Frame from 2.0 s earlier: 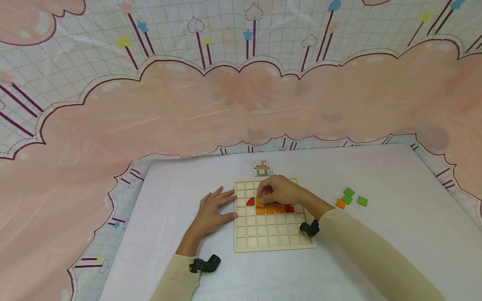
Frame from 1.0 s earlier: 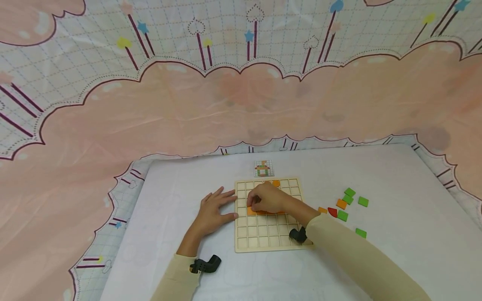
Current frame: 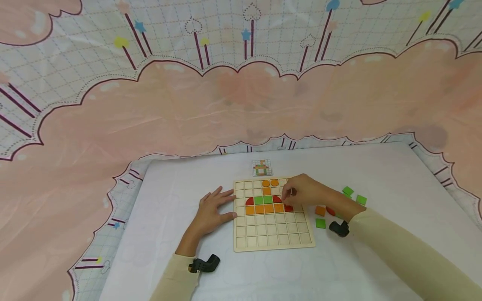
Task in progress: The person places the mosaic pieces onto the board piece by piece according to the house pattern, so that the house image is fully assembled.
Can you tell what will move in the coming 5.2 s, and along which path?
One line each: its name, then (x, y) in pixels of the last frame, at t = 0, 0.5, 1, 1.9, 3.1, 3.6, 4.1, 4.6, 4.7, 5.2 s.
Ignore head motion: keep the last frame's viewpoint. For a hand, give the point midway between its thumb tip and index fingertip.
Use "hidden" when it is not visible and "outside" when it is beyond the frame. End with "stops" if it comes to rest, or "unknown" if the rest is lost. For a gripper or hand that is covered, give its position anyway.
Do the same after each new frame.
red quarter-circle tile: (331, 212) (331, 212) (331, 209) (274, 204) (241, 212) stops
right hand: (279, 203) (317, 210) (324, 214) (271, 199) (237, 209) (238, 209) (244, 209) (266, 208) (273, 209) (311, 204)

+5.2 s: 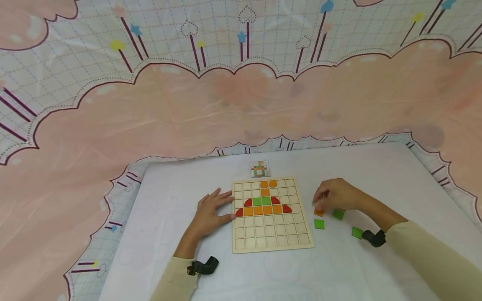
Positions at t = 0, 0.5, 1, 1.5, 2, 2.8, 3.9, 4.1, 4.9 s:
green square tile: (346, 191) (346, 191) (347, 191) (348, 193) (332, 191) (284, 215) (278, 219) stops
right hand: (310, 205) (336, 195) (340, 193) (340, 194) (325, 189) (280, 212) (273, 215) stops

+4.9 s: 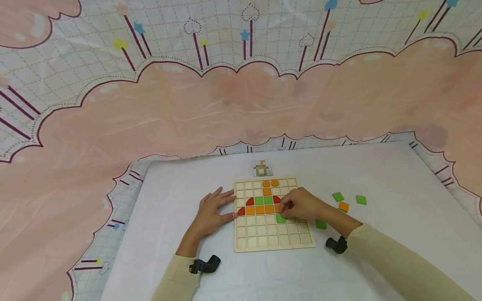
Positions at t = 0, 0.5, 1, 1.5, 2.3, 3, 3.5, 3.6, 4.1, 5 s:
green square tile: (321, 224) (321, 224) (321, 224) (321, 224) (320, 220) (311, 216) (287, 215) (282, 216) (258, 218) (251, 220)
right hand: (275, 215) (277, 216) (291, 212) (317, 206) (315, 221) (308, 216) (283, 211) (277, 211) (253, 214) (246, 218)

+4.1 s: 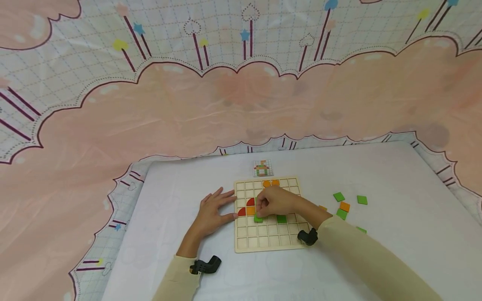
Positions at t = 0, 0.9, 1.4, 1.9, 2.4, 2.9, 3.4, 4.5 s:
green square tile: (339, 196) (339, 196) (339, 196) (338, 196) (338, 195) (340, 196) (323, 199) (283, 229)
right hand: (253, 215) (246, 218) (254, 218) (288, 209) (326, 199) (331, 197) (318, 197) (276, 226)

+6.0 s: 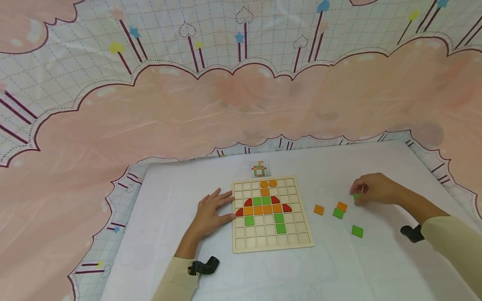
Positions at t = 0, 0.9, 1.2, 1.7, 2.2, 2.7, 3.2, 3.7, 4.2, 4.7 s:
green square tile: (357, 198) (320, 199) (285, 208) (253, 228) (250, 231) stops
right hand: (346, 200) (314, 199) (280, 207) (248, 224) (244, 227) (244, 228) (251, 224) (291, 212) (327, 212) (331, 211)

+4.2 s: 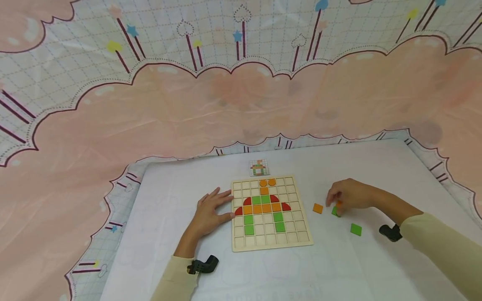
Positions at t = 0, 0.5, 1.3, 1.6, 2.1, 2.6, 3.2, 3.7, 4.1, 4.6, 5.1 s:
green square tile: (336, 212) (337, 211) (292, 225) (283, 235) stops
green square tile: (355, 229) (355, 229) (355, 229) (355, 229) (355, 229) (355, 229) (355, 229) (346, 220) (340, 217) (319, 217) (269, 227)
right hand: (326, 210) (330, 210) (288, 220) (279, 229) (277, 234) (283, 232) (335, 226) (338, 220) (334, 216) (313, 212) (262, 222)

